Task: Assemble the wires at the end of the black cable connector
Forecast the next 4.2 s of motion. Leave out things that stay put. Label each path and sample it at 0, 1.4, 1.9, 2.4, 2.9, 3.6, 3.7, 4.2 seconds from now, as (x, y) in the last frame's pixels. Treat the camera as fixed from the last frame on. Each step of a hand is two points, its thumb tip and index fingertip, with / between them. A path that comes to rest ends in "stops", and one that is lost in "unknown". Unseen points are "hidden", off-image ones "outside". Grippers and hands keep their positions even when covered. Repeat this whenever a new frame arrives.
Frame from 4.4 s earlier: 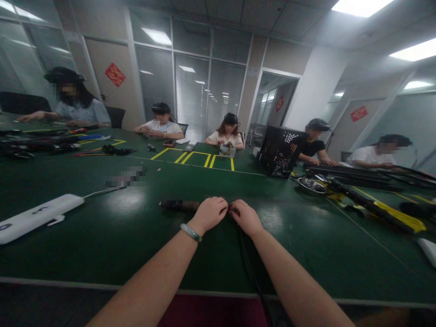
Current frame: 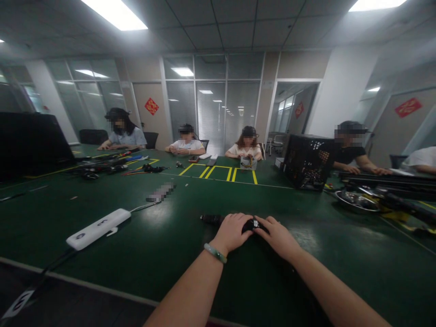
left hand: (254, 231)/(254, 218) (256, 227)/(257, 224) (258, 228)/(257, 223) (258, 229)/(257, 226) (258, 232)/(258, 229) stops
right hand: (258, 228)/(256, 216) (262, 226)/(263, 230) (264, 225)/(264, 228) (266, 231)/(269, 233) (265, 234)/(265, 236) stops

